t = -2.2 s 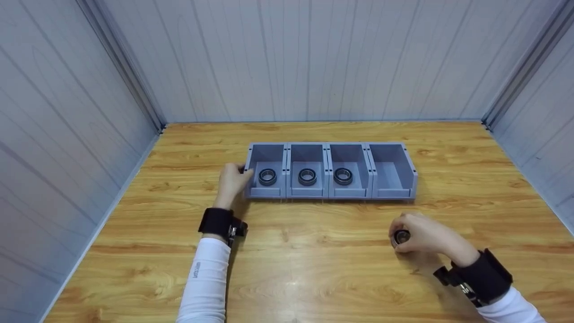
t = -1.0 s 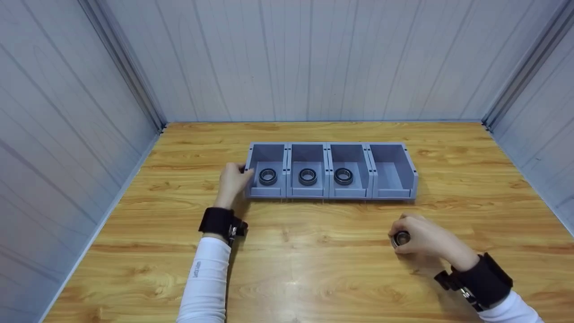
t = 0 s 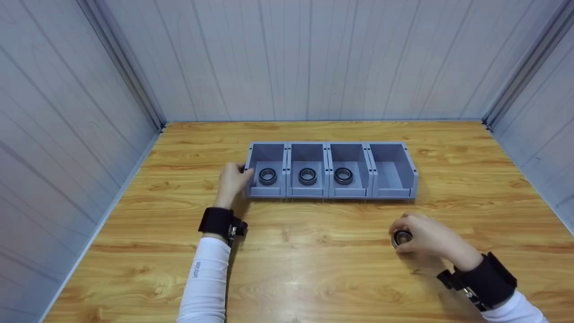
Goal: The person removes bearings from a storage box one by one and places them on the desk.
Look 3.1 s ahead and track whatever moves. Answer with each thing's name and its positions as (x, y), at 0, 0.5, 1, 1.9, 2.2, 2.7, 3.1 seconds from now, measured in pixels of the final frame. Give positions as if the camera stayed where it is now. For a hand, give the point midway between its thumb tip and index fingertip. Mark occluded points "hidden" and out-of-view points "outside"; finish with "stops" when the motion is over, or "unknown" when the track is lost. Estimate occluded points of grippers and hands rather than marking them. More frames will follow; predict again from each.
right hand: (389, 242) (389, 227) (383, 207) (374, 182) (372, 177) (365, 169) (358, 165)

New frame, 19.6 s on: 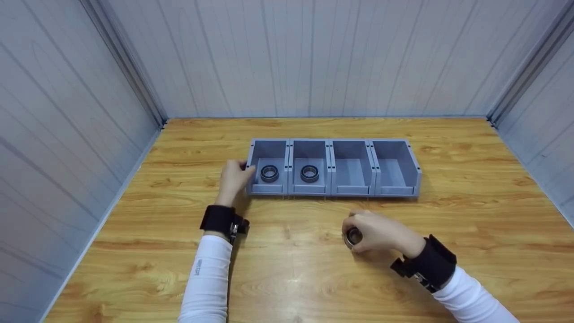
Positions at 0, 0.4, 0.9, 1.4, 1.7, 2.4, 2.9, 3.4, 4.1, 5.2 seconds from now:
right hand: (347, 242) (346, 242) (345, 243) (344, 243) (344, 242) (346, 236) (351, 221) (363, 205) (384, 189) (412, 172)

